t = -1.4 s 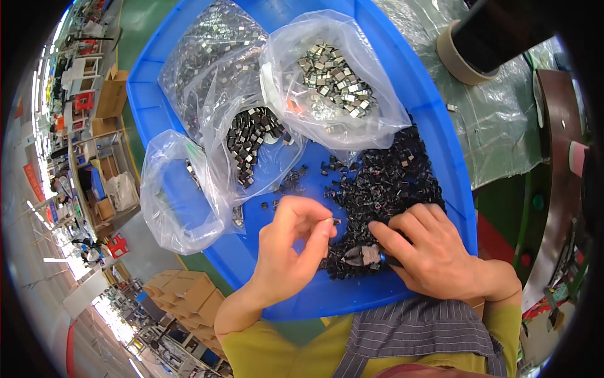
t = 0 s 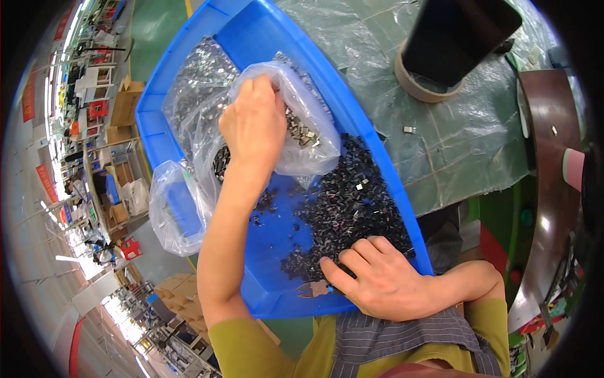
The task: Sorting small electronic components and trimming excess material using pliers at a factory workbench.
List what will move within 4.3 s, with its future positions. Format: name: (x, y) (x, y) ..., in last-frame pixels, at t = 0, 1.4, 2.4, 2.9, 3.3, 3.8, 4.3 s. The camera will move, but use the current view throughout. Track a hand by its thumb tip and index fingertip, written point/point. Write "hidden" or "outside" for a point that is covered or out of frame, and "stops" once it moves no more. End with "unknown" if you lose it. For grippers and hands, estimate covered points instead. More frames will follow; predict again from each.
blue-handled cutting pliers: (318, 288) (344, 248) (332, 254) (313, 263) (313, 262) (321, 256) (334, 254)
small green square component: hidden (304, 228) (288, 196) hidden hidden hidden hidden
left hand: (275, 93)/(267, 89) (293, 229)/(294, 217) (275, 194)/(282, 189) (335, 119)/(336, 99) (402, 125)/(401, 113) (310, 121)/(304, 111) (274, 219)/(289, 196)
right hand: (351, 282)/(330, 261) (351, 259)/(342, 231) (349, 266)/(338, 237) (342, 265)/(331, 243) (342, 264)/(329, 244) (346, 261)/(336, 243) (347, 265)/(338, 242)

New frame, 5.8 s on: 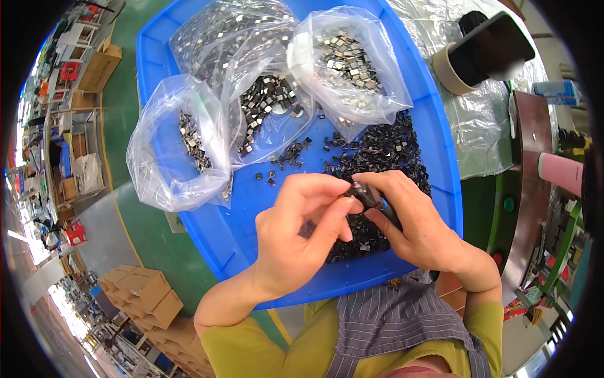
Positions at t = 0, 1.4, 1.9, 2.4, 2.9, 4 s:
blue-handled cutting pliers: (370, 198) (379, 195) (373, 209) (366, 214) (360, 221) (357, 220)
small silver and black component: (350, 193) (364, 191) (359, 203) (356, 206) (345, 209) (346, 208)
left hand: (342, 204)/(337, 184) (354, 198)/(354, 182) (354, 209)/(366, 187) (351, 210)/(362, 193) (332, 207)/(327, 193) (336, 208)/(329, 197)
right hand: (370, 217)/(361, 179) (370, 217)/(366, 184) (362, 226)/(367, 208) (360, 236)/(366, 222) (360, 243)/(356, 229) (360, 244)/(359, 229)

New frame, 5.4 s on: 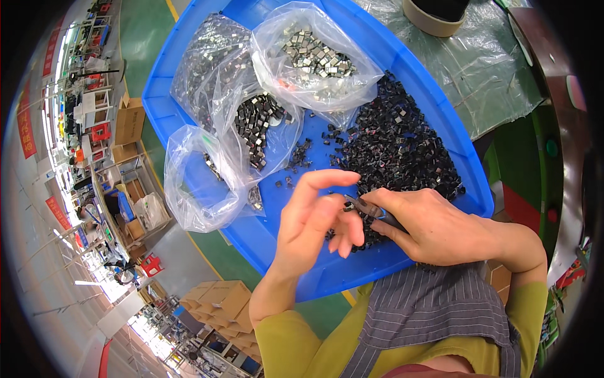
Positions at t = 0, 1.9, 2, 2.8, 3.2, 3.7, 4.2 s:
blue-handled cutting pliers: (370, 210) (371, 197) (371, 197) (371, 199) (371, 201) (370, 207) (370, 201)
left hand: (321, 195)/(337, 171) (342, 208)/(337, 179) (342, 208)/(337, 179) (340, 209)/(338, 183) stops
right hand: (374, 227)/(368, 201) (397, 204)/(375, 172) (397, 205)/(376, 174) (388, 204)/(374, 176) (392, 203)/(378, 180) (380, 225)/(372, 198) (388, 209)/(375, 185)

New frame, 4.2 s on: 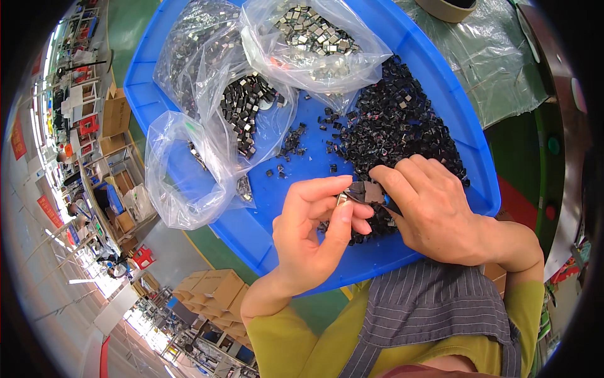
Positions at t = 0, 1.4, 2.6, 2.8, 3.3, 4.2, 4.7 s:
blue-handled cutting pliers: (373, 193) (376, 193) (373, 213) (373, 212) (374, 203) (375, 197) (380, 196)
small silver and black component: (343, 198) (345, 200) (346, 205) (347, 205) (348, 196) (358, 199) (358, 199)
left hand: (343, 203)/(343, 177) (346, 207)/(347, 174) (343, 209)/(333, 151) (344, 208)/(342, 153) (351, 205)/(353, 202) (354, 211)/(344, 199) (355, 206)/(353, 201)
right hand: (391, 201)/(379, 175) (391, 204)/(375, 173) (379, 240)/(378, 221) (377, 240)/(377, 216) (379, 230)/(383, 209) (377, 231)/(374, 208) (380, 230)/(374, 203)

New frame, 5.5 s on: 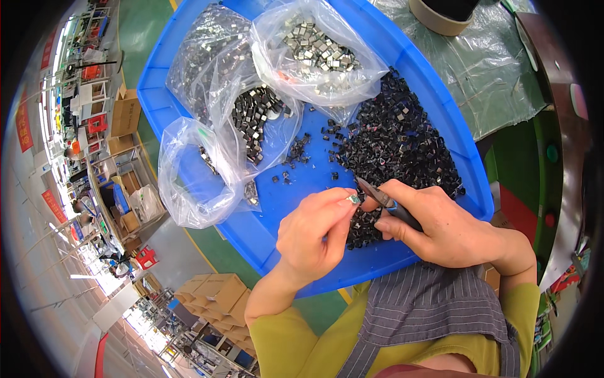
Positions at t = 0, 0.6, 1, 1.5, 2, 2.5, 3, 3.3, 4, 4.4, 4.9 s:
blue-handled cutting pliers: (380, 198) (370, 203) (362, 218) (367, 213) (390, 182) (396, 186) (398, 185) (396, 186) (396, 185) (396, 189) (381, 205)
small silver and black component: hidden hidden hidden hidden (368, 183) (375, 187) (374, 184) (373, 185) (375, 184) (374, 186) (362, 203)
left hand: (344, 204)/(344, 199) (212, 90)/(208, 84) (258, 114)/(254, 106) (257, 118)/(256, 108) (358, 192)/(353, 159) (370, 194)/(368, 156) (370, 192)/(367, 154) (370, 193)/(368, 156) (370, 192)/(370, 155) (365, 193)/(379, 160) (356, 209)/(372, 187)
right hand: (379, 230)/(375, 203) (375, 225)/(378, 205) (370, 232)/(368, 209) (373, 229)/(367, 204) (386, 205)/(379, 171) (386, 210)/(377, 173) (388, 207)/(377, 168) (385, 207)/(378, 172) (387, 206)/(381, 172) (387, 209)/(386, 182) (379, 221)/(385, 203)

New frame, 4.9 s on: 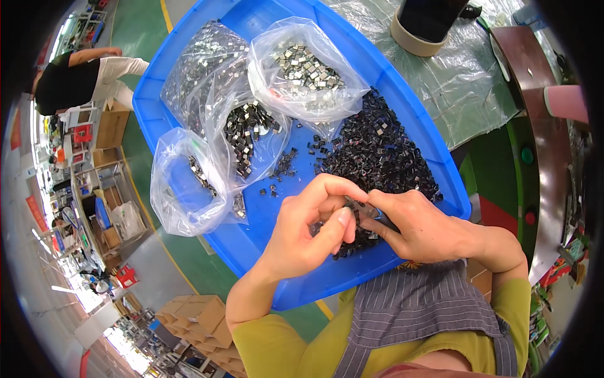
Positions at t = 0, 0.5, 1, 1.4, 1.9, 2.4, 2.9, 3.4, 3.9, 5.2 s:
blue-handled cutting pliers: (366, 211) (363, 213) (360, 216) (360, 213) (361, 203) (362, 206) (369, 209) (366, 190) (361, 197) (359, 200)
small silver and black component: (349, 207) (342, 207) (341, 209) (342, 206) (342, 198) (345, 199) (354, 205) (332, 194) (335, 195) (337, 200)
left hand: (344, 213)/(358, 192) (341, 206)/(334, 158) (338, 210)/(340, 164) (339, 208)/(343, 167) (336, 194)/(338, 188) (331, 189)/(351, 169) (345, 208)/(360, 182) (327, 203)/(331, 171) (330, 207)/(333, 173) (336, 210)/(339, 179)
right hand: (364, 226)/(369, 209) (366, 238)/(358, 225) (364, 242)/(356, 224) (363, 241)/(371, 219) (362, 228)/(366, 210) (363, 227)/(357, 205) (368, 230)/(361, 221) (381, 198)/(367, 169) (387, 199)/(364, 166) (374, 209)/(365, 179)

